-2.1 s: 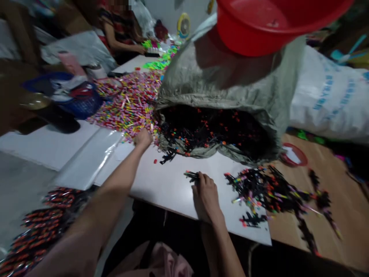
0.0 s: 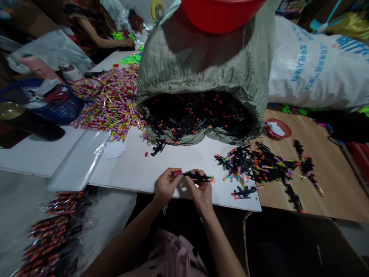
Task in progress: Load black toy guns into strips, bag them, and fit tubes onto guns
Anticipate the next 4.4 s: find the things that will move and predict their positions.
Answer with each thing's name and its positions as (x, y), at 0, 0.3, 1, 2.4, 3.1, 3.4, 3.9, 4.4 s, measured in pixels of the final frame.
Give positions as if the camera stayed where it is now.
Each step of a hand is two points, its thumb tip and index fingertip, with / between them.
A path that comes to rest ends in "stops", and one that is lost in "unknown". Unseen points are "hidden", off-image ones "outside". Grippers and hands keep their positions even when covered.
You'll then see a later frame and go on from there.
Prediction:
black toy gun with orange and blue tips: (159, 147) (159, 147) (159, 147) (198, 171) hidden hidden hidden hidden
handful of pink and yellow tubes: (177, 173) (181, 174) (180, 183) (180, 165) hidden hidden hidden hidden
handful of pink and yellow tubes: hidden hidden hidden hidden hidden (122, 127) (155, 147) (145, 152)
left hand: (182, 176)/(180, 171) (184, 178)/(183, 172) (184, 183)/(188, 179) (179, 164)/(183, 162) (143, 143)/(144, 136) (131, 127)/(128, 126) (160, 151)/(163, 148) (144, 156)/(143, 147)
right hand: (186, 175)/(186, 174) (187, 176)/(185, 177) (185, 175)/(185, 176) (185, 166)/(187, 165) (212, 153)/(215, 152) (177, 165)/(179, 163) (179, 166)/(178, 165) (180, 167)/(179, 166)

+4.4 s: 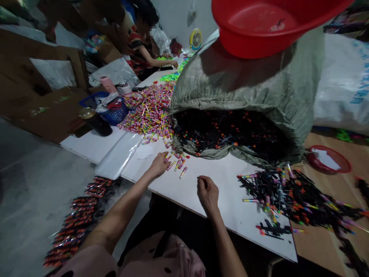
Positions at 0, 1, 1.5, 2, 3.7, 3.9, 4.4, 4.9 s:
black toy gun with orange tip: hidden hidden hidden hidden (210, 176) (212, 179) (215, 185) (211, 186)
handful of pink and yellow tubes: (169, 158) (166, 157) (162, 168) (165, 169) (187, 170) (187, 172) (190, 176) (190, 184)
left hand: (168, 162)/(167, 153) (162, 160)/(167, 160) (156, 164)/(162, 165) (163, 169)/(167, 167) (194, 172)/(192, 166) (194, 176)/(192, 175) (198, 180)/(197, 175) (193, 182)/(198, 179)
right hand: (199, 179)/(198, 178) (184, 159)/(182, 160) unknown

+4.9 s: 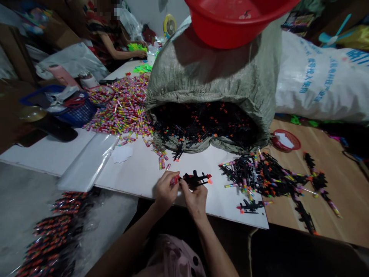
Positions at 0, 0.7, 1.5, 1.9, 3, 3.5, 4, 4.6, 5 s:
black toy gun with orange tip: (178, 152) (178, 152) (178, 152) (178, 152) (195, 173) (219, 169) hidden hidden hidden
handful of pink and yellow tubes: (174, 181) (171, 171) (168, 167) (167, 171) (173, 175) (182, 176) (160, 161) (166, 164) (165, 165)
left hand: (177, 179)/(182, 174) (180, 173)/(177, 170) (175, 171)/(173, 168) (172, 171)/(171, 168) (180, 176)/(179, 170) (177, 178)/(183, 175) (161, 163)/(159, 160) (162, 164)/(167, 165) (174, 161)/(172, 162)
right hand: (183, 178)/(183, 178) (192, 154)/(190, 148) (204, 162)/(203, 163) (239, 175)/(230, 172) (183, 175)/(185, 171) (212, 175)/(216, 174) (164, 174)/(165, 172) (179, 173)/(176, 171) (180, 162)/(173, 159)

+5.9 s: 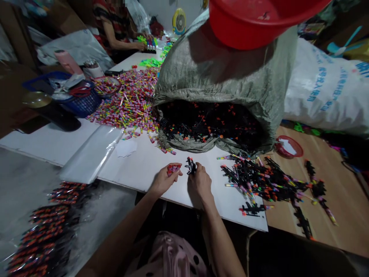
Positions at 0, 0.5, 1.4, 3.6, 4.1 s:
black toy gun with orange tip: (191, 166) (201, 176) (204, 174) hidden hidden
handful of pink and yellow tubes: (173, 169) (175, 174) (184, 183) (181, 169) (182, 175)
left hand: (181, 170)/(180, 165) (185, 176)/(183, 172) (193, 185)/(192, 181) (189, 170)/(188, 166) (190, 175)/(191, 169)
right hand: (193, 175)/(193, 165) (186, 175)/(187, 177) (196, 176)/(198, 179) (196, 169)/(195, 170) (195, 173)/(196, 172)

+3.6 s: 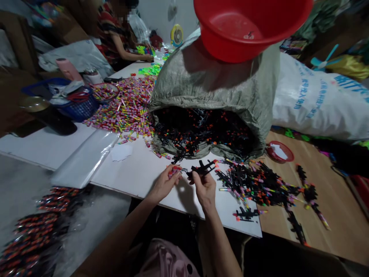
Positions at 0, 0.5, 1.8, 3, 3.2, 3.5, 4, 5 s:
black toy gun with orange tip: (201, 170) (201, 175) (197, 174) (227, 168) hidden hidden hidden hidden
black toy gun with orange tip: hidden hidden hidden (169, 155) (170, 154) (177, 163) (191, 177) (201, 184)
left hand: (181, 172)/(181, 169) (182, 178)/(184, 172) (180, 175)/(182, 173) (163, 163)/(162, 159) (166, 160)/(166, 156) (173, 171)/(174, 163) (186, 185)/(185, 185) (183, 181)/(186, 178)
right hand: (188, 172)/(187, 173) (187, 176)/(188, 175) (182, 175)/(182, 175) (217, 169)/(218, 176) unknown

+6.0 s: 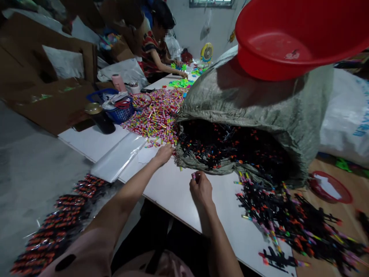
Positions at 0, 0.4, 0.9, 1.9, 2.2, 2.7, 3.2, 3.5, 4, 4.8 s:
black toy gun with orange tip: hidden hidden hidden (205, 178) (207, 185) (225, 201) (222, 203) (232, 197) hidden hidden
black toy gun with orange tip: hidden hidden hidden hidden hidden hidden hidden hidden (207, 162) (198, 175)
handful of pink and yellow tubes: hidden (167, 148) (182, 176) (193, 179) (195, 185) (193, 184) (199, 198) (201, 196) (187, 184) (183, 180)
left hand: (170, 152)/(172, 154) (170, 148)/(171, 149) (191, 175)/(187, 179) (201, 180)/(197, 179) (202, 187)/(200, 185) (203, 190)/(201, 185) (201, 200)/(205, 192) (203, 198)/(207, 188) (192, 186)/(192, 179) (192, 179)/(190, 177)
right hand: (194, 176)/(193, 173) (183, 167)/(181, 167) (182, 189)/(180, 185) (206, 174)/(202, 177) (214, 183)/(210, 175) (209, 194)/(208, 194) (209, 195)/(206, 198) (226, 193)/(222, 195) (207, 166)/(204, 163) (198, 183)/(201, 172)

